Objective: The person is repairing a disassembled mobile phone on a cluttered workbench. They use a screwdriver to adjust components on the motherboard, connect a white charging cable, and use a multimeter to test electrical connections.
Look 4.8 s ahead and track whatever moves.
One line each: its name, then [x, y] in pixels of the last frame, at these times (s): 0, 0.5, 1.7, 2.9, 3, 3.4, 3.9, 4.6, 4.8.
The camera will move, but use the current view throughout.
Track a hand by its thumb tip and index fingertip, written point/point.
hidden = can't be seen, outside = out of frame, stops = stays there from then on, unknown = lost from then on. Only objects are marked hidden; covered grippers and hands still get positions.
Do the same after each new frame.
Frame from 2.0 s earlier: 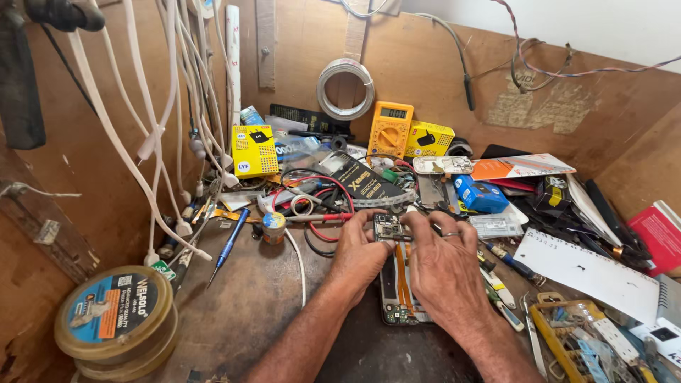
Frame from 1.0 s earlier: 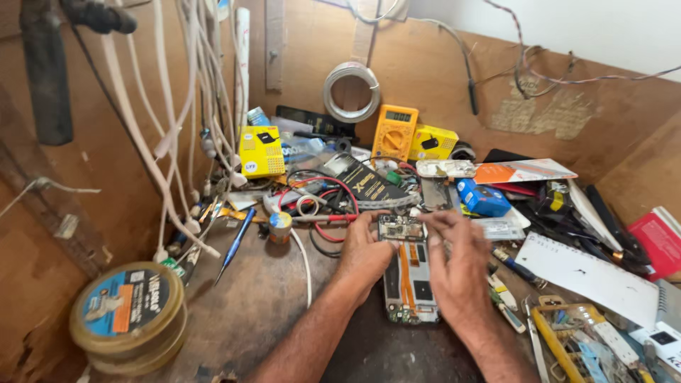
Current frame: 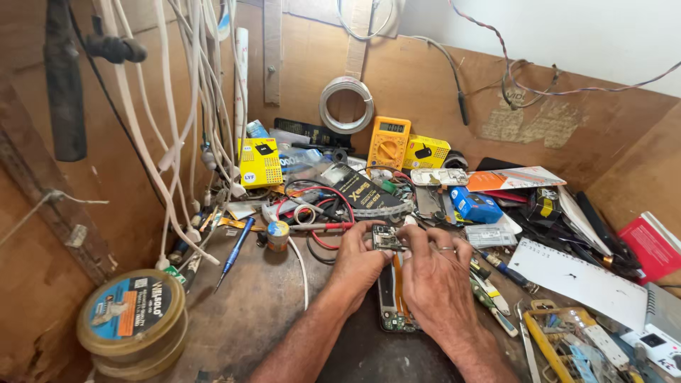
disassembled smartphone: [395, 279] [402, 278] [403, 279] [405, 283] [403, 289] stops
white charging cable: [303, 274] [303, 274] [303, 274] [303, 274] [303, 274] outside [284, 378] [403, 347] [405, 365]
left hand: [391, 252]/[386, 224] [393, 243]/[386, 223] [392, 245]/[385, 224] [393, 238]/[387, 218] [385, 232]/[375, 212] [320, 266]/[308, 241] [308, 278]/[297, 245] [406, 272]/[375, 257] [419, 307]/[363, 255]
right hand: [408, 253]/[404, 228] [430, 256]/[428, 240] [434, 259]/[433, 242] [426, 269]/[439, 251] [426, 271]/[440, 251] [424, 273]/[435, 252] [420, 275]/[428, 261] [448, 261]/[432, 268] [451, 260]/[434, 266]

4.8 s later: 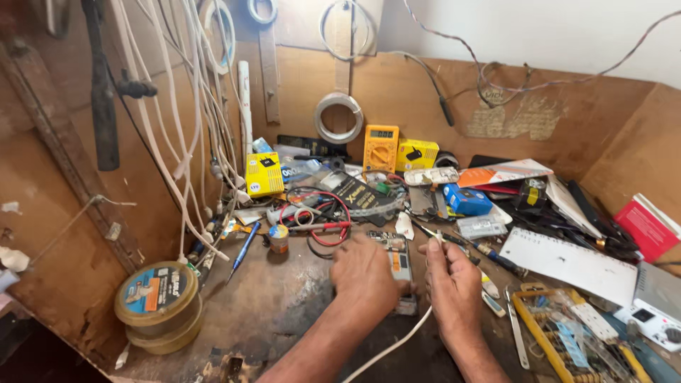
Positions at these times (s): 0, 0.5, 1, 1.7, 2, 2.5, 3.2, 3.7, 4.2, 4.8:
disassembled smartphone: [396, 272] [400, 268] [382, 203] [381, 208] [380, 209] [379, 207] [382, 233] [398, 270] stops
white charging cable: [397, 343] [391, 347] [398, 355] [396, 353] [396, 355] [393, 359] [411, 334] [404, 346] stops
red multimeter probe: [322, 226] [322, 226] [322, 226] [322, 226] [322, 226] [322, 226] [322, 226] [322, 226] [326, 211] [331, 195]
left hand: [408, 290]/[356, 246] [400, 271]/[383, 259] [396, 222]/[388, 207] [399, 230]/[391, 214] [397, 232]/[388, 213] [395, 238]/[379, 216] [393, 262]/[386, 233] [375, 250]/[360, 244] [333, 221]/[331, 219] [322, 188]/[325, 182]
right hand: [434, 246]/[421, 253] [446, 241]/[428, 249] [421, 250]/[412, 262] [416, 250]/[410, 265] [412, 252]/[408, 266] [405, 257]/[406, 271] [444, 239]/[428, 250] [412, 255]/[417, 255] [428, 249]/[429, 250] [425, 250]/[427, 253]

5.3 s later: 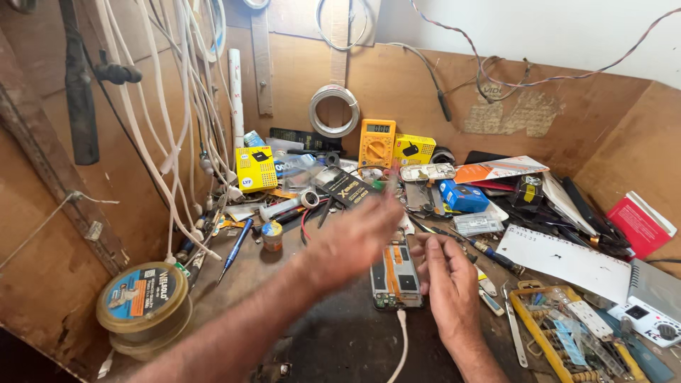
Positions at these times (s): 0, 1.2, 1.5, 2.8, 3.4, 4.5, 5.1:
red multimeter probe: [390, 189] [363, 225] [314, 211] [547, 252] [350, 159] [363, 224] [364, 229]
black multimeter probe: hidden [422, 255] [440, 245] [430, 227] [435, 220] [444, 239] [439, 246]
clear plastic strip: hidden hidden hidden [597, 249] hidden [497, 260] [497, 260]
left hand: [371, 239]/[395, 211] [360, 240]/[368, 206] [329, 218]/[323, 210] [529, 265]/[515, 259] [352, 170]/[366, 168] [376, 244]/[366, 234] [384, 245]/[376, 235]
right hand: [432, 244]/[416, 241] [437, 241]/[430, 242] [440, 240]/[442, 239] [422, 255]/[431, 251] [422, 242]/[429, 248] [421, 252]/[421, 247] [418, 258]/[420, 253]

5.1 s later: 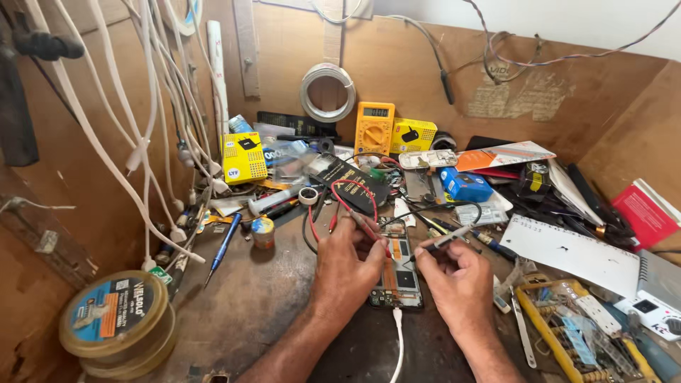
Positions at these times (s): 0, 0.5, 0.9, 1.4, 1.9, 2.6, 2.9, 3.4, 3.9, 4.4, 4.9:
black multimeter probe: [442, 240] [453, 236] [447, 224] [445, 226] [445, 225] [445, 228] stops
right hand: [420, 254]/[422, 247] [430, 242]/[429, 238] [429, 229]/[428, 225] [424, 230]/[422, 225] [419, 232]/[418, 227] [423, 234]/[423, 229] [422, 235]/[423, 230] [421, 235]/[421, 229] [419, 234]/[419, 228] [418, 236]/[419, 231] [416, 236]/[417, 234]

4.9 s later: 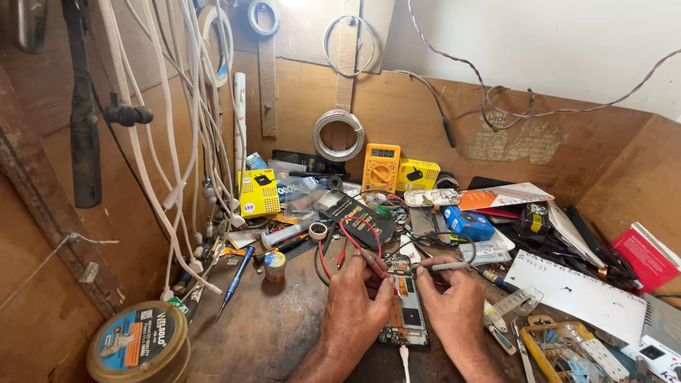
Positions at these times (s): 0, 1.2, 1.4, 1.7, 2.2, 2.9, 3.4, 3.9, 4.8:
red multimeter probe: [373, 264] [376, 267] [377, 273] [376, 273] [376, 271] [377, 262] [331, 246] [332, 287] [332, 287]
black multimeter probe: [446, 266] [448, 269] [450, 272] [447, 272] [448, 271] [421, 262] [376, 255] [328, 248] [328, 248]
left hand: [391, 281]/[382, 273] [391, 280]/[382, 273] [392, 279]/[382, 272] [390, 281]/[381, 272] [390, 280]/[381, 270] [394, 271]/[380, 256] [339, 252]/[316, 232] [363, 260]/[357, 278] [376, 274]/[364, 270]
right hand: [422, 271]/[423, 269] [426, 273]/[430, 268] [426, 274]/[428, 270] [426, 271]/[428, 268] [426, 268]/[428, 266] [411, 278]/[412, 256] [427, 267]/[429, 268] [425, 280]/[430, 283] [426, 282]/[429, 288]

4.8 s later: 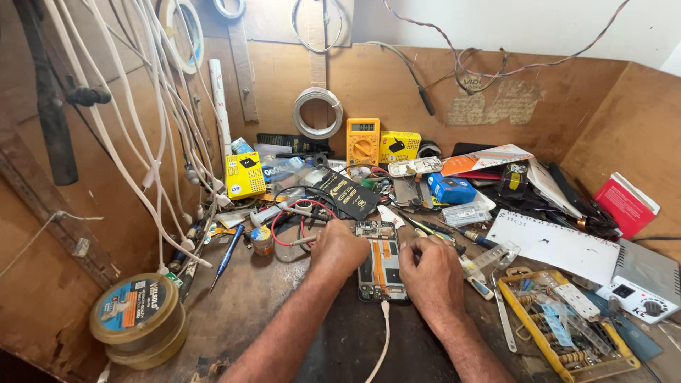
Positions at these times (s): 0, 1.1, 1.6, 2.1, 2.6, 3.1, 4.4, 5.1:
disassembled smartphone: [380, 262] [360, 231] [380, 237] [369, 249] [372, 251] [364, 271] [364, 278] [357, 271]
white charging cable: [386, 343] [352, 329] [341, 344] [322, 370] [315, 377] [336, 342] stops
left hand: [360, 244]/[350, 242] [353, 198]/[373, 221] [402, 239]/[368, 211] [393, 261]/[357, 222] [396, 272]/[354, 218] [374, 228]/[368, 230] [373, 229]/[375, 233] [365, 232]/[365, 228]
right hand: [406, 246]/[410, 253] [409, 234]/[411, 246] [426, 225]/[423, 233] [377, 237]/[384, 219] [406, 235]/[407, 224] [394, 237]/[393, 233] [389, 242]/[387, 240] [385, 251]/[390, 237]

